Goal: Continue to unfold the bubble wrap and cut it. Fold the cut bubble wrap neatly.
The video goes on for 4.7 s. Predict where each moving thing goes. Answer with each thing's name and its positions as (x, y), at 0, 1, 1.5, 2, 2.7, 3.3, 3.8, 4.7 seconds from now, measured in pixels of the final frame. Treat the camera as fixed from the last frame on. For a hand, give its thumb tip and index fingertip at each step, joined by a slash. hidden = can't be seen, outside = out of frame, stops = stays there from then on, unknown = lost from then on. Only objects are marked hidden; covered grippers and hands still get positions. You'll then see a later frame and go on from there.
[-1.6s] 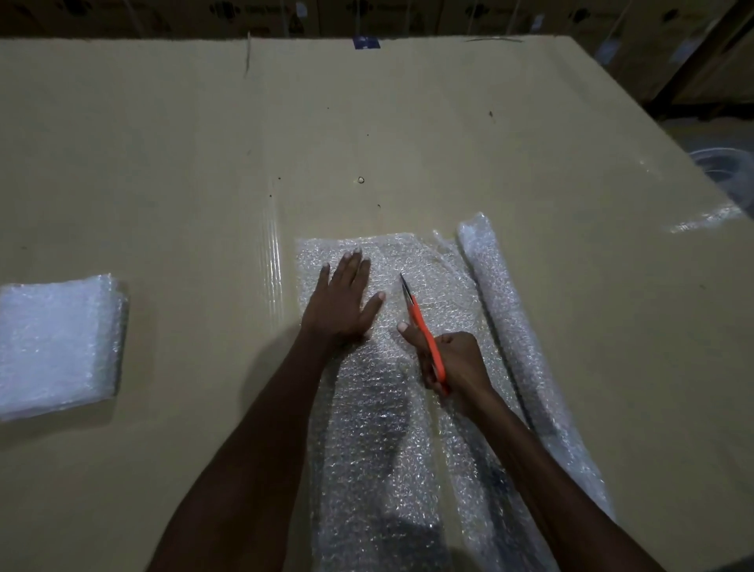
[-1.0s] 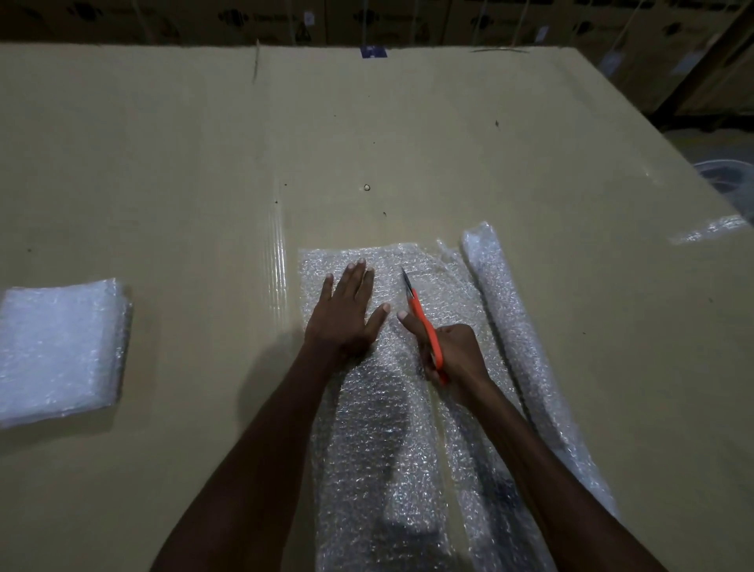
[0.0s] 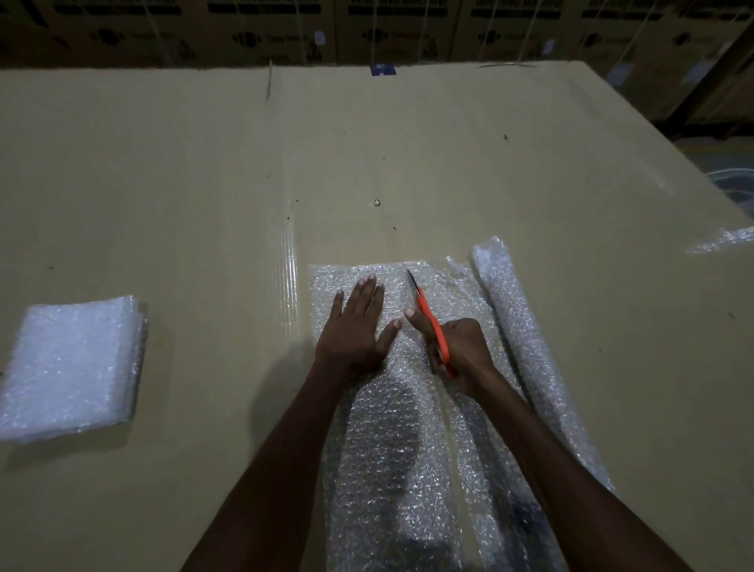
orange-handled scissors: (431, 321) (424, 304) (425, 323) (436, 370) (433, 359) (446, 371) stops
bubble wrap strip: (384, 419) (384, 416) (380, 431) (362, 469) (342, 499) (287, 418) (272, 417) (254, 467)
left hand: (395, 319)/(378, 282) (396, 323)/(378, 286) (391, 341)/(374, 302) (367, 381)/(346, 330) (347, 493)/(318, 428) (291, 414)/(279, 369) (256, 462)/(248, 404) outside/(236, 568)
right hand: (406, 312)/(429, 352) (398, 295)/(419, 330) (398, 330)/(431, 362) (441, 403)/(458, 418) (451, 396)/(455, 391) (294, 454)/(315, 397) (280, 459)/(300, 394) outside

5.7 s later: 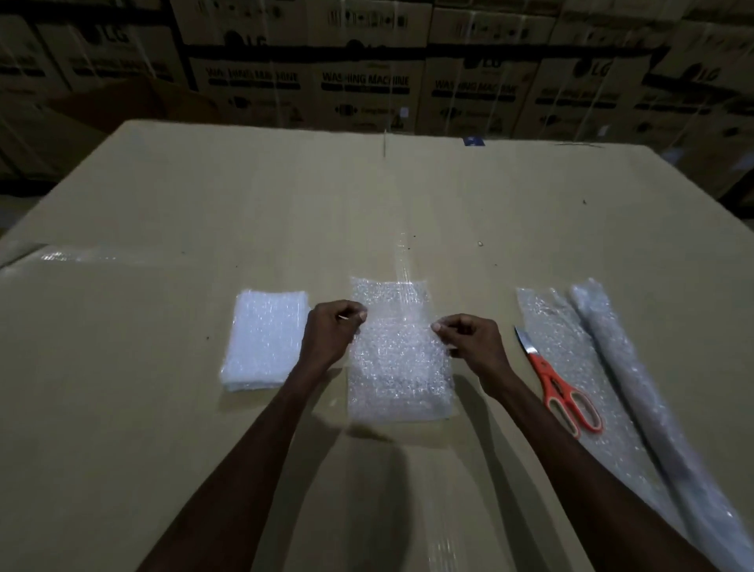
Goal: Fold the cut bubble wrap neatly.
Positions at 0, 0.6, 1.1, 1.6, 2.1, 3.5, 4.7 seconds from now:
bubble wrap strip: (398, 354) (394, 338) (392, 336) (393, 339) (395, 341) (403, 347) (404, 349)
left hand: (363, 315)/(365, 314) (357, 288)/(351, 276) (379, 340)/(374, 319) (376, 353)/(365, 324) (380, 394)/(371, 372) (373, 324)/(369, 313) (397, 354)/(384, 336)
right hand: (434, 329)/(436, 330) (418, 291)/(423, 295) (394, 344)/(396, 330) (396, 363)/(405, 326) (427, 398)/(423, 375) (429, 330)/(432, 331) (413, 346)/(418, 319)

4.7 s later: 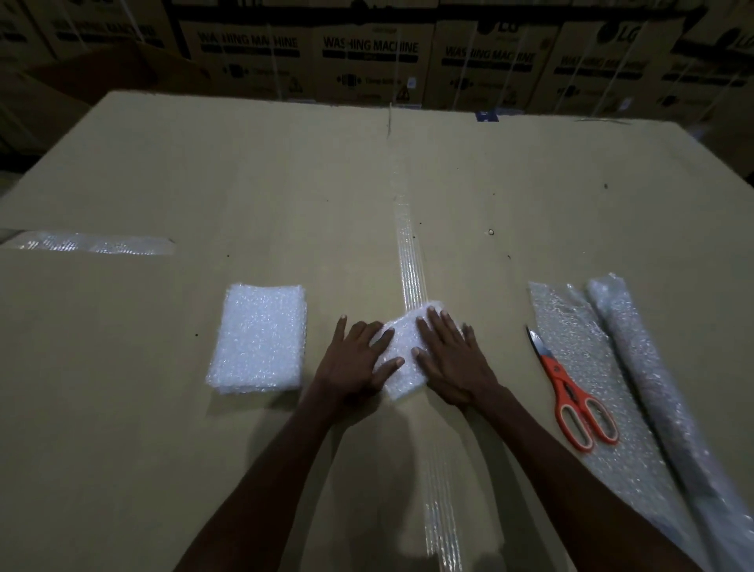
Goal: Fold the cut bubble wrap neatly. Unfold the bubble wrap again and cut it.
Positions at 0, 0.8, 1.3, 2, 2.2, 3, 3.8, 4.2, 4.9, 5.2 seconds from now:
bubble wrap strip: (406, 349) (425, 371) (436, 365) (261, 322) (257, 321) (257, 326) stops
bubble wrap roll: (654, 407) (654, 407) (654, 407) (654, 407) (654, 407) (654, 407) (654, 407) (654, 407) (624, 428) (624, 434)
left hand: (399, 355)/(385, 333) (417, 407)/(399, 395) (419, 370)/(405, 356) (239, 316)/(229, 315) (237, 315)/(225, 315) (246, 328)/(249, 302) (239, 341)/(240, 317) (258, 343)/(253, 297) (590, 435)/(558, 387) (634, 460)/(597, 398)
right hand: (416, 348)/(422, 316) (442, 371)/(449, 373) (456, 366)/(455, 360) (284, 324)/(293, 321) (279, 324)/(294, 324) (257, 325)/(271, 305) (257, 335)/(273, 296) (302, 355)/(324, 311) (640, 447)/(644, 417) (651, 458)/(657, 419)

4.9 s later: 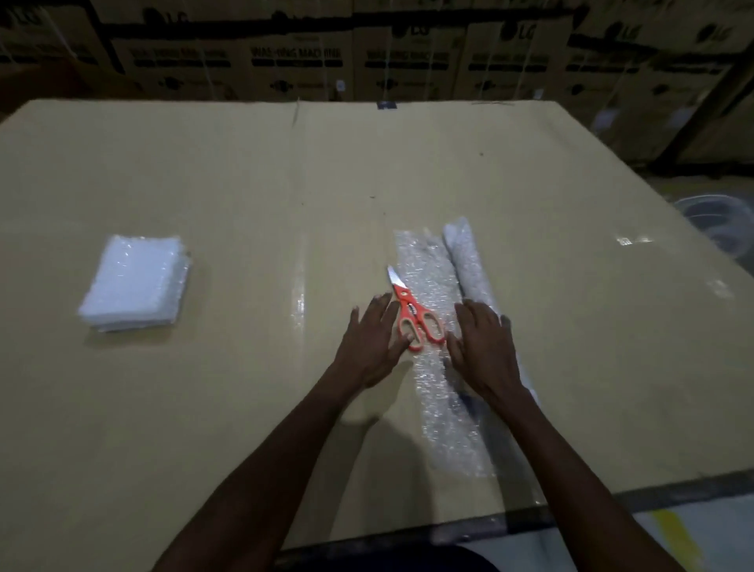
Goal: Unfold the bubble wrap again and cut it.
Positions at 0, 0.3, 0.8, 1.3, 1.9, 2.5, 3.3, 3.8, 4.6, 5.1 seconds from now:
orange-handled scissors: (411, 308) (409, 304) (362, 299) (335, 299) (329, 296) (329, 296) (324, 300) (414, 359) outside outside
bubble wrap roll: (468, 340) (463, 345) (446, 343) (436, 345) (433, 342) stops
left hand: (408, 331)/(394, 302) (449, 350)/(430, 311) (403, 348)/(384, 305) (392, 342)/(374, 300) (391, 345)/(375, 305) (349, 348)/(322, 307) (306, 358)/(289, 322) (347, 373)/(329, 333) (410, 426)/(390, 375) (410, 424)/(390, 375)
right hand: (452, 339)/(460, 318) (469, 351)/(477, 321) (487, 327)/(490, 301) (477, 324)/(482, 309) (488, 327)/(492, 294) (388, 324)/(397, 300) (328, 313)/(340, 320) (393, 370)/(393, 366) (483, 560)/outside outside

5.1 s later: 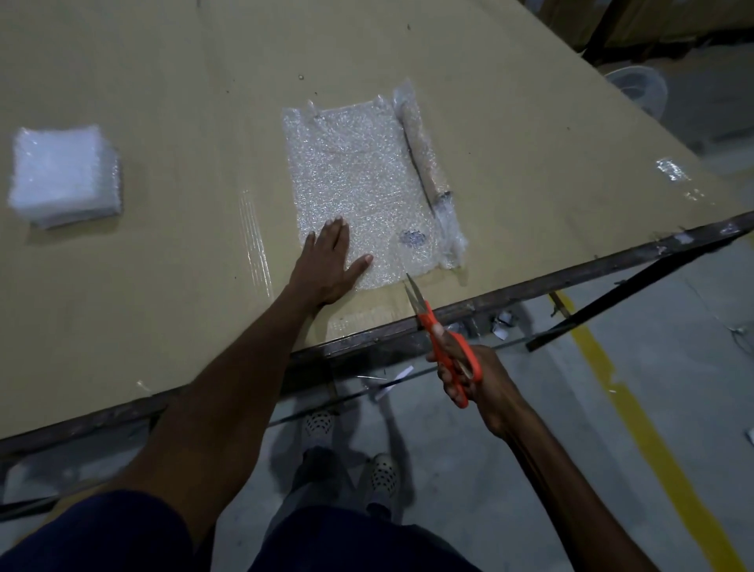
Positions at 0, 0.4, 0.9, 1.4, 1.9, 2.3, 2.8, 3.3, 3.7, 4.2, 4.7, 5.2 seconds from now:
orange-handled scissors: (438, 340) (430, 324) (429, 322) (426, 311) (419, 302) (415, 300) (415, 296) (412, 289) (410, 286) (406, 278) (401, 268) (400, 266)
right hand: (436, 330)/(426, 362) (423, 314)/(420, 347) (418, 323)/(424, 355) (413, 308)/(422, 343) (404, 302)/(414, 333) (399, 295)/(404, 327) (398, 293)/(404, 322) (395, 285)/(404, 311) (393, 283)/(405, 314) (387, 275)/(398, 299) (382, 265)/(394, 291) (377, 264)/(393, 283)

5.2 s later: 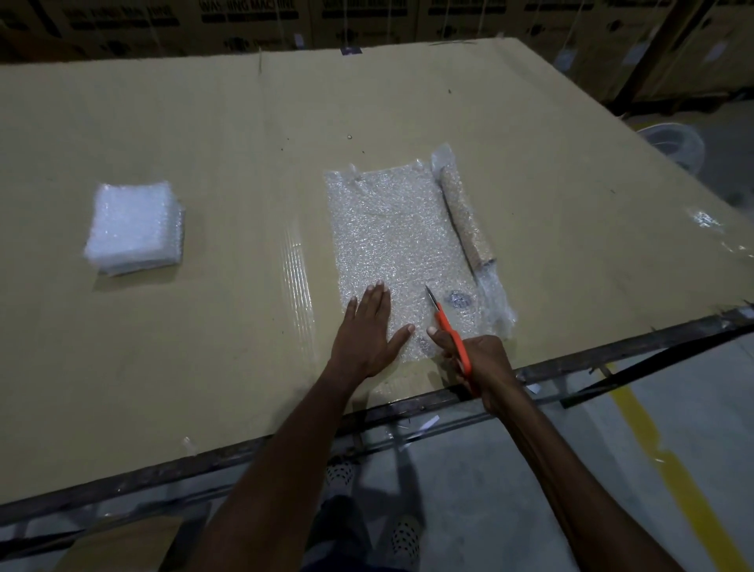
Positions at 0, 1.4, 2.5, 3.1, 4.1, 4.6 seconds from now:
orange-handled scissors: (451, 335) (443, 309) (435, 286) (433, 281) (432, 275) (429, 268)
left hand: (409, 326)/(384, 289) (398, 270)/(382, 246) (396, 270)/(380, 245) (396, 242)/(379, 222) stops
right hand: (428, 331)/(443, 351) (423, 304)/(436, 332) (415, 279)/(425, 303) (415, 277)/(425, 301) (412, 272)/(426, 299) (411, 266)/(421, 291)

